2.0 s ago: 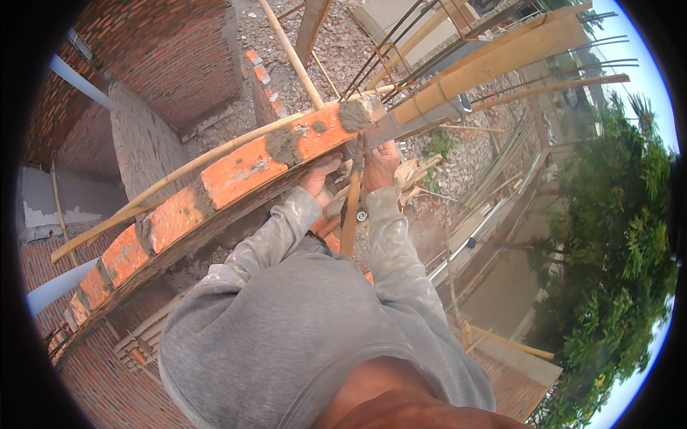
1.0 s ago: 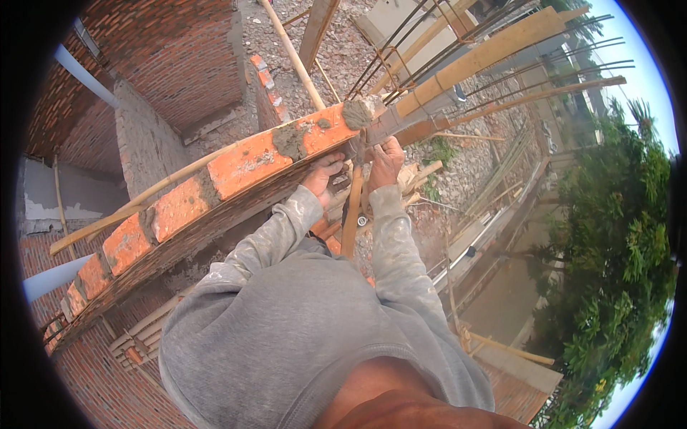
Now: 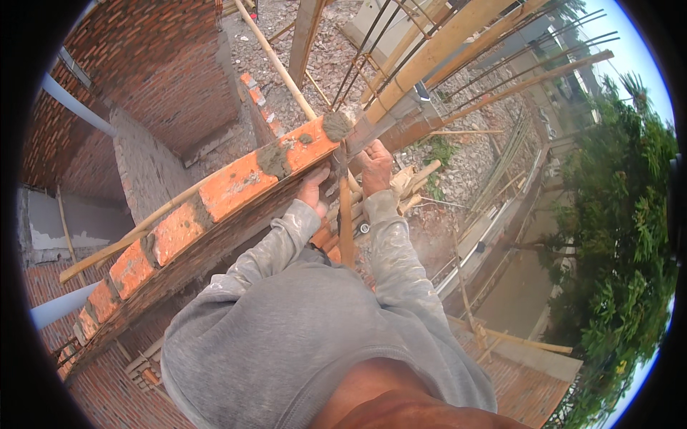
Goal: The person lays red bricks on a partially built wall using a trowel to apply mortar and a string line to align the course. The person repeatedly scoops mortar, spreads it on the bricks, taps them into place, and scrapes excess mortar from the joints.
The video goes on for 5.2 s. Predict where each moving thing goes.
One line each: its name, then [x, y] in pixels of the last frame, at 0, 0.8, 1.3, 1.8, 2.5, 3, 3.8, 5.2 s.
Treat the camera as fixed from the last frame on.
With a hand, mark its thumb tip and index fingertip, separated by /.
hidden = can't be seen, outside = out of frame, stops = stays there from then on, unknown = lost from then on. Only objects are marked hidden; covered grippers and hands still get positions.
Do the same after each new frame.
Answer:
thin string line: [354, 153] [352, 157] [352, 157] [351, 160] [347, 176] [352, 165] [346, 162] [349, 169]
left hand: [326, 169]/[327, 162] [326, 166]/[326, 158] [321, 164]/[322, 158] [311, 196]/[311, 192] [341, 195]/[343, 197] [338, 188]/[341, 188] [334, 161]/[334, 159] [326, 174]/[328, 164]
right hand: [354, 149]/[358, 142] [355, 147]/[359, 142] [351, 147]/[354, 141] [351, 159]/[350, 159] [344, 178]/[342, 177] [363, 170]/[361, 167] [352, 157]/[351, 167] [358, 163]/[360, 158]

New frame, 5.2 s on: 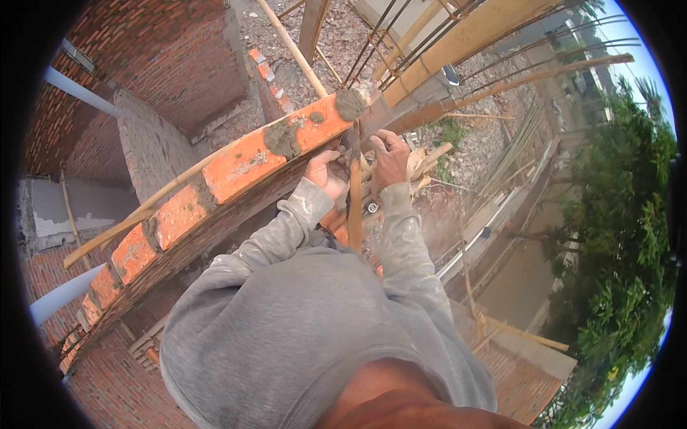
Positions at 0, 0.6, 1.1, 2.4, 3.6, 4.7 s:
left hand: [337, 151]/[338, 140] [330, 151]/[331, 145] [335, 157]/[336, 149] [338, 141]/[338, 134] [334, 146]/[337, 139] [331, 138]/[331, 138]

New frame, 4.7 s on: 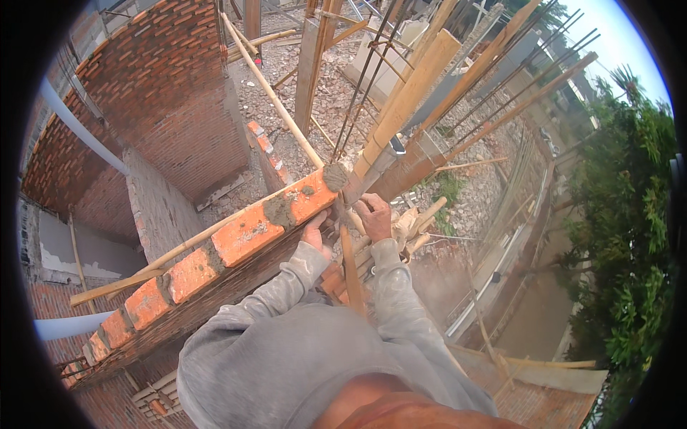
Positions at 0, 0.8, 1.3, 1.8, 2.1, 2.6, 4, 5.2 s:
thin string line: [349, 209] [350, 207] [350, 222] [362, 198] [346, 221] [346, 215] [352, 206] [331, 218]
left hand: [324, 211]/[324, 210] [317, 231]/[318, 229] [345, 240]/[349, 239] [314, 223]/[315, 221] [334, 224]/[337, 220] [334, 223]/[336, 221] [303, 225]/[304, 224] [260, 263]/[260, 262]
right hand: [356, 204]/[355, 200] [352, 199]/[353, 194] [353, 220]/[348, 217] [377, 204]/[376, 199] [352, 222]/[354, 220] [355, 217]/[356, 216] [365, 204]/[366, 201] [353, 211]/[356, 211]

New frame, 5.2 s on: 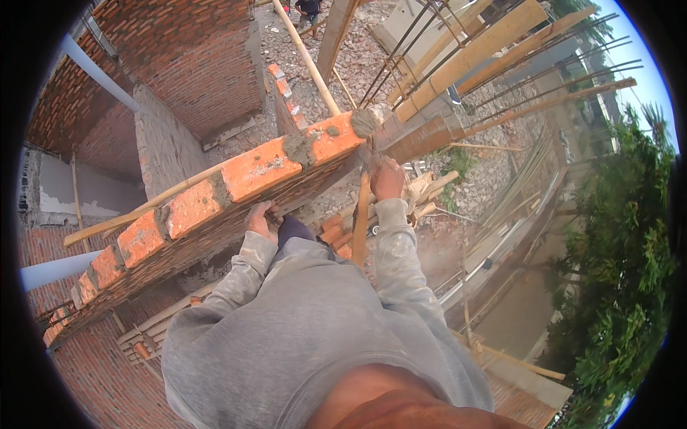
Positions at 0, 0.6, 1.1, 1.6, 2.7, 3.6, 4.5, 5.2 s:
thin string line: [349, 166] [344, 167] [360, 158] [364, 157] [356, 158] [359, 159] [356, 164] [360, 159]
left hand: [267, 203]/[267, 203] [262, 199]/[265, 199] [243, 211]/[245, 212] [235, 213]/[237, 215] [246, 228]/[241, 225] [334, 170]/[339, 166] [317, 184]/[322, 184] [330, 185]/[338, 183]
right hand: [372, 164]/[375, 164] [377, 163]/[375, 162] [372, 154]/[373, 149] [375, 156]/[377, 152] [374, 146]/[368, 147] [375, 145]/[372, 149] [378, 155]/[372, 161] [371, 150]/[369, 145]

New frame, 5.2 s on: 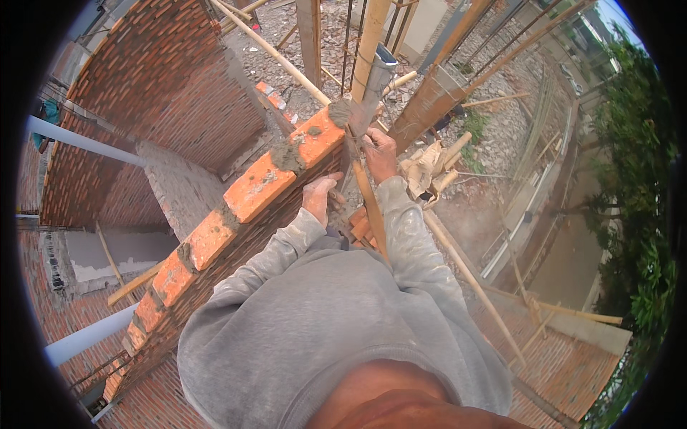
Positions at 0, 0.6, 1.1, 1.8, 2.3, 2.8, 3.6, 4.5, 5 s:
thin string line: [354, 148] [356, 147] [355, 171] [363, 217] [392, 61] [387, 63] [435, 100] [442, 122] [428, 123]
left hand: [331, 182]/[341, 178] [333, 164]/[342, 165] [325, 209]/[331, 214] [355, 233]/[361, 245] [282, 47]/[301, 45] [380, 47]/[387, 54] [313, 124]/[314, 125] [384, 131]/[406, 126] [431, 76]/[496, 55]
right hand: [362, 137]/[360, 133] [359, 137]/[365, 131] [374, 166]/[376, 157] [381, 260]/[387, 203] [472, 68]/[471, 48] [382, 69]/[381, 70] [501, 107]/[498, 107] [491, 131]/[487, 131] [483, 137]/[479, 137]

